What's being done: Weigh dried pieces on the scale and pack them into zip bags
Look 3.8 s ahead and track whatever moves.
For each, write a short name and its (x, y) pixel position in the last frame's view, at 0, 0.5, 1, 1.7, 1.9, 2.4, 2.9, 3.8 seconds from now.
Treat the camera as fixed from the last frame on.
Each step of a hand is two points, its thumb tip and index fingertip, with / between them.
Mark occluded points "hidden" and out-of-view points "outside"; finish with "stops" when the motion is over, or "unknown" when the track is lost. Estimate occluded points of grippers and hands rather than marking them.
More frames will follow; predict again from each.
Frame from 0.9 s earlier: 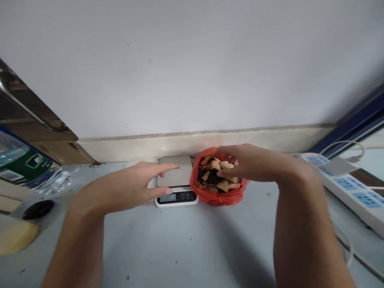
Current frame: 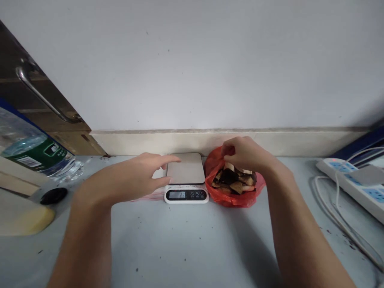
small bunch of dark and pale dried pieces: hidden hidden hidden hidden hidden (241, 167) (240, 164) (183, 173)
left hand: (171, 176)/(175, 162) (169, 175)/(171, 159) (157, 173)/(161, 174) (157, 176)/(163, 178) (158, 175)/(164, 176) (160, 177)/(166, 174) (164, 177)/(168, 172) (163, 176)/(166, 169)
right hand: (232, 161)/(226, 161) (233, 157)/(218, 155) (235, 178)/(232, 173) (232, 175)/(233, 168) (234, 174)/(234, 171) (241, 172)/(229, 161) (243, 163)/(235, 164) (205, 151)/(201, 149)

